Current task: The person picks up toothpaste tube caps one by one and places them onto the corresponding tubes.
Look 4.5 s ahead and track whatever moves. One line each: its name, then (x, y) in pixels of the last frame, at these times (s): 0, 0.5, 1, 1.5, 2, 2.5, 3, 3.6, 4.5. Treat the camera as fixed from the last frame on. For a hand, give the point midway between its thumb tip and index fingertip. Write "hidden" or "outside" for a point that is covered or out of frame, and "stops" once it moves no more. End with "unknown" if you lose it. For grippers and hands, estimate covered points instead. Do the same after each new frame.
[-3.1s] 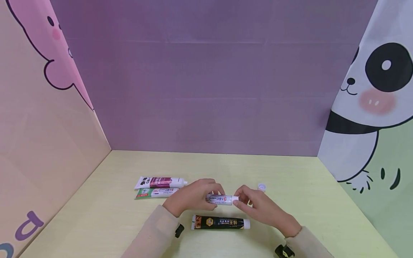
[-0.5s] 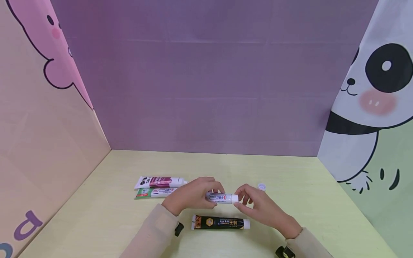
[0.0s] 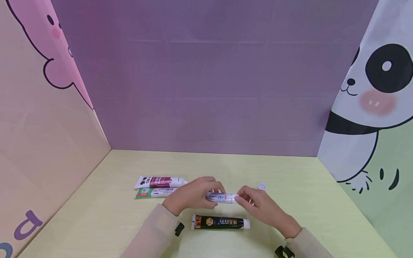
white toothpaste cap: (236, 198) (235, 198) (235, 199) (236, 199) (235, 199) (235, 198) (236, 200) (238, 198) (245, 197)
left hand: (214, 197) (214, 197) (213, 198) (214, 198) (214, 198) (213, 198) (215, 198) (217, 198) (202, 197)

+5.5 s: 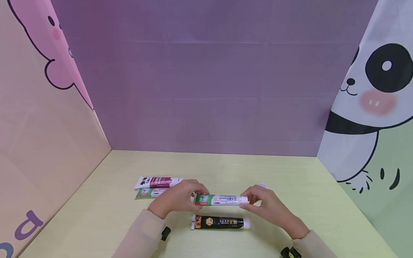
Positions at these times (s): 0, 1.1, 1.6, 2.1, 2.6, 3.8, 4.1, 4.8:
green and white toothpaste tube: (218, 200) (218, 208) stops
white toothpaste cap: (245, 200) (242, 209) stops
left hand: (199, 200) (200, 206) (200, 207) (199, 207) (195, 199) (167, 192) stops
right hand: (235, 202) (233, 209) (233, 211) (234, 208) (239, 203) (250, 194) (252, 193) (254, 196)

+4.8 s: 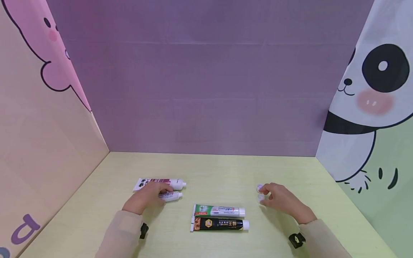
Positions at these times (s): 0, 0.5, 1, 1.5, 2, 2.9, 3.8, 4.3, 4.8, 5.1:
green and white toothpaste tube: (161, 197) (161, 199) (165, 199) (172, 197) (178, 196) (193, 194) (208, 197) (211, 199) stops
white toothpaste cap: (261, 198) (261, 197) (262, 197) (262, 197) (259, 198) (252, 197) (243, 199) (239, 200) stops
left hand: (164, 196) (164, 198) (167, 199) (172, 195) (180, 194) (196, 193) (209, 197) (212, 199) stops
right hand: (253, 197) (252, 197) (254, 198) (254, 198) (252, 197) (243, 196) (236, 199) (232, 200) stops

